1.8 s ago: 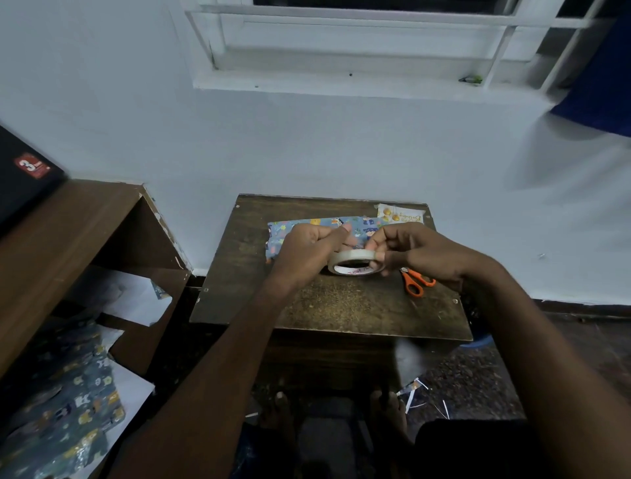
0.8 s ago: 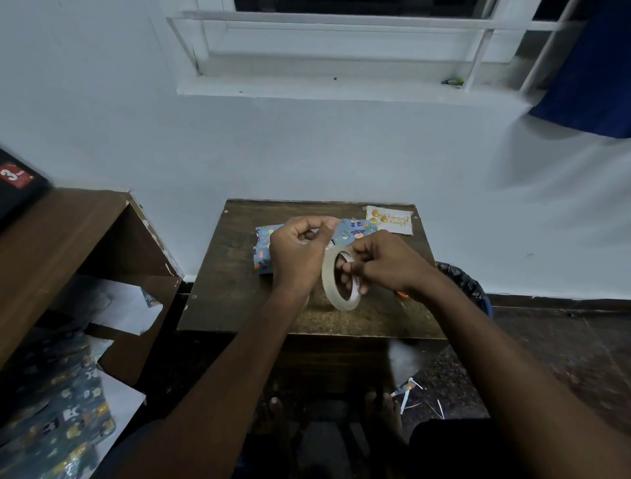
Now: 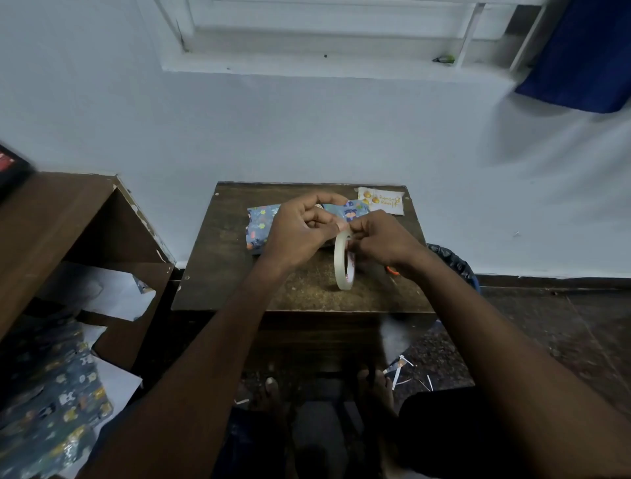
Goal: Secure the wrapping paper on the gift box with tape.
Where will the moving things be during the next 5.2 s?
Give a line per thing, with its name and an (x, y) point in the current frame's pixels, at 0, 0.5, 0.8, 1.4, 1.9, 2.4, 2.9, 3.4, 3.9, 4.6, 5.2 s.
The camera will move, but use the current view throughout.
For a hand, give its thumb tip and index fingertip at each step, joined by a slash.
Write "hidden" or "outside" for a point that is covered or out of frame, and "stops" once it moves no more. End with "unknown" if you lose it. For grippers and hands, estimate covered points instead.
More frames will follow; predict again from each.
clear tape roll: (344, 261) (340, 259) (342, 259) (344, 255) (345, 254) (343, 255) (339, 256) (328, 258) (328, 262) (326, 246) (323, 272)
orange-handled scissors: (392, 271) (389, 261) (388, 258) (404, 225) (381, 231) (376, 230) (372, 229) (382, 267) (377, 271) stops
left hand: (341, 224)/(341, 204) (342, 228)/(352, 211) (324, 231)/(349, 210) (323, 231)/(349, 205) (323, 231)/(353, 204) (325, 230)/(356, 204) (339, 228)/(337, 189) (335, 225)/(324, 186) (339, 238)/(333, 187) (321, 216)/(303, 177) (312, 226)/(307, 182)
right hand: (350, 245)/(342, 248) (401, 257)/(402, 254) (395, 263)/(402, 250) (416, 246)/(405, 226) (391, 253)/(377, 228) (386, 246)/(373, 225) (380, 242)/(368, 217) (392, 264)/(373, 260) (335, 248)/(334, 242) (334, 255)/(331, 242) (342, 224)/(348, 208)

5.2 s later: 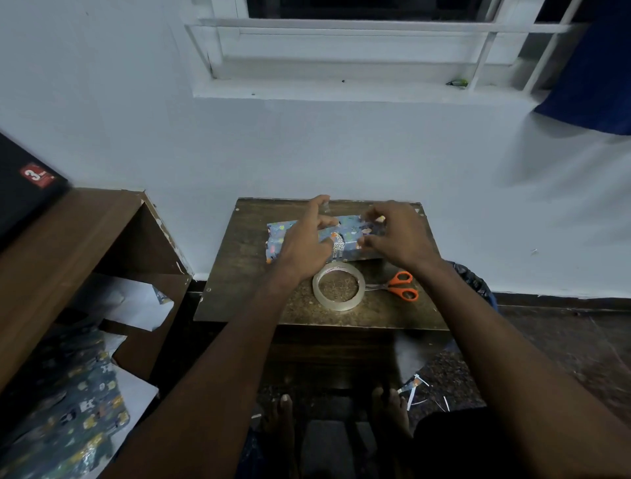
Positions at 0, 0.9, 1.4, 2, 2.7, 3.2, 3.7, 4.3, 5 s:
left hand: (329, 242)/(325, 200) (352, 248)/(355, 219) (358, 248)/(356, 224) (358, 245)/(334, 205) (317, 233)/(286, 235) (320, 231)/(295, 231) (294, 234)/(290, 231) (300, 238)/(293, 235) (307, 232)/(286, 231)
right hand: (359, 240)/(365, 225) (361, 235)/(361, 234) (357, 230)/(361, 237) (353, 227)/(360, 233) (352, 231)/(381, 230) (355, 231)/(370, 226) (368, 223)/(391, 212) (324, 253)/(344, 231) (356, 232)/(372, 227)

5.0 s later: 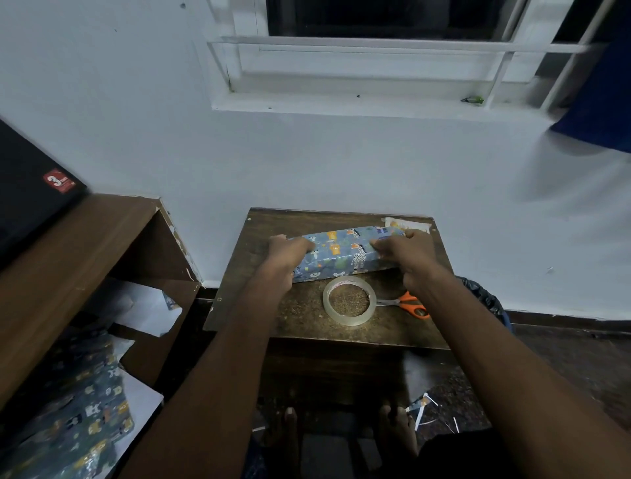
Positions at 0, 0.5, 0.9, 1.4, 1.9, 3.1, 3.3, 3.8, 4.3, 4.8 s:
gift box in blue patterned wrapping paper: (342, 252) (331, 231) (323, 222) (310, 232) (325, 232) (322, 228) (322, 227) (323, 229) (314, 235) (315, 258)
left hand: (318, 244)/(297, 243) (299, 226)/(299, 238) (297, 222)/(298, 237) (290, 221)/(281, 263) (303, 224)/(301, 221) (321, 232)/(316, 207) (320, 211)/(314, 199) (331, 268)/(320, 202) (313, 256)/(319, 206) (339, 275)/(328, 229)
right hand: (368, 246)/(383, 241) (354, 219)/(372, 198) (318, 217)/(379, 186) (318, 228)/(315, 222) (335, 214)/(328, 222) (330, 236)/(331, 211) (342, 212)/(327, 208) (348, 244)/(334, 220) (353, 231)/(354, 224) (385, 259)/(374, 252)

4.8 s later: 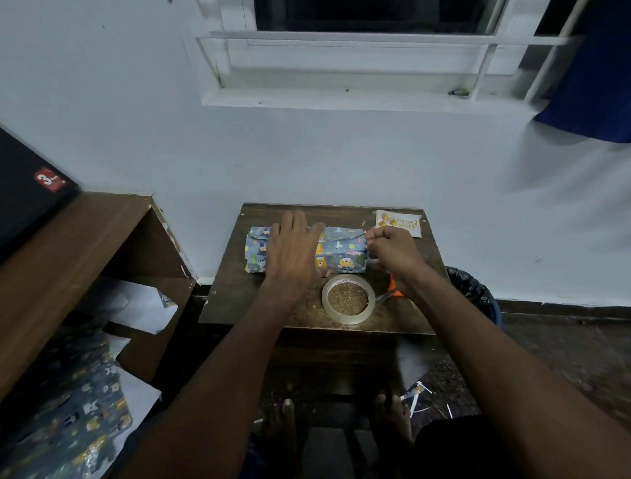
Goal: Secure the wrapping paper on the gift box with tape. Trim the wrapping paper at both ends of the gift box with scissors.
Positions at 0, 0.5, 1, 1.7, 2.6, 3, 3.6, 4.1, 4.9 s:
clear tape roll: (348, 298) (348, 298) (348, 298) (348, 298) (348, 298) (348, 298) (391, 285) (400, 264) (400, 264)
orange-handled scissors: (391, 290) (391, 290) (391, 290) (391, 290) (421, 281) (374, 267) (391, 257) (368, 239) (346, 255)
gift box in blue patterned wrapping paper: (308, 250) (307, 249) (308, 249) (307, 249) (305, 249) (286, 249) stops
left hand: (331, 266)/(320, 221) (337, 261)/(317, 217) (349, 248)/(324, 216) (356, 243)/(361, 235) (352, 232)/(352, 233) (328, 223)/(329, 225) (327, 227)/(328, 229) (332, 226)/(333, 230) (337, 243)/(336, 241)
right hand: (376, 250)/(365, 242) (366, 240)/(361, 234) (357, 234)/(361, 237) (407, 267)/(397, 268) (425, 285)/(413, 281) (388, 291)/(373, 273) (400, 271)/(392, 262) (361, 256)/(358, 257) (335, 262)/(329, 268)

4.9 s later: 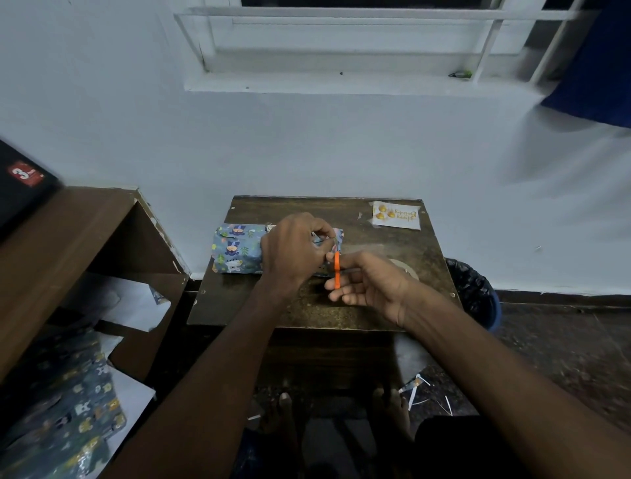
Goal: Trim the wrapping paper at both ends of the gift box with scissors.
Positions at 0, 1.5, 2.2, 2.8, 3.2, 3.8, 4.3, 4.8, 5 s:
orange-handled scissors: (337, 263) (339, 258) (338, 256) (337, 255) (336, 257) (339, 247) (349, 260) stops
left hand: (332, 238)/(331, 235) (330, 246)/(334, 244) (331, 244)/(332, 242) (329, 244)/(330, 241) (323, 273)/(313, 215) (329, 260)/(326, 214) (331, 243)/(329, 235) stops
right hand: (330, 259)/(323, 265) (335, 260)/(327, 259) (332, 259)/(326, 260) (330, 256)/(324, 259) (335, 265)/(322, 263) (329, 246)/(325, 255) (340, 262)/(333, 270) (342, 262)/(336, 271) (346, 269)/(339, 272)

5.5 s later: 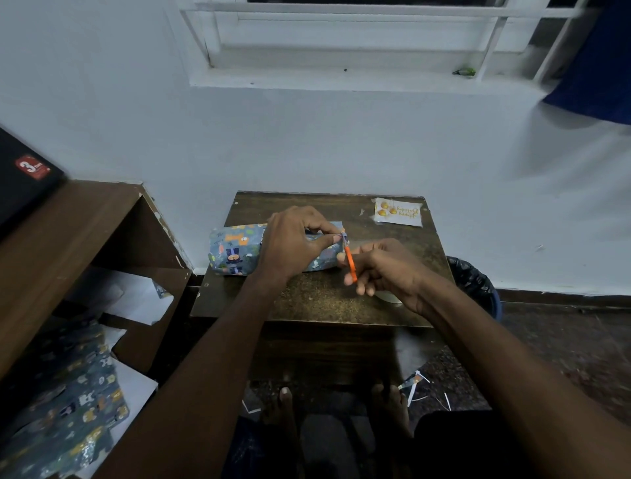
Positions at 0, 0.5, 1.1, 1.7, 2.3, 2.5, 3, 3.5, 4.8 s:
left hand: (339, 236)/(338, 232) (335, 238)/(337, 232) (334, 240)/(336, 233) (334, 241)/(336, 234) (334, 244)/(337, 237) (333, 245)/(338, 237) (332, 245)/(336, 239) (335, 248)/(337, 240) (333, 224)/(337, 227)

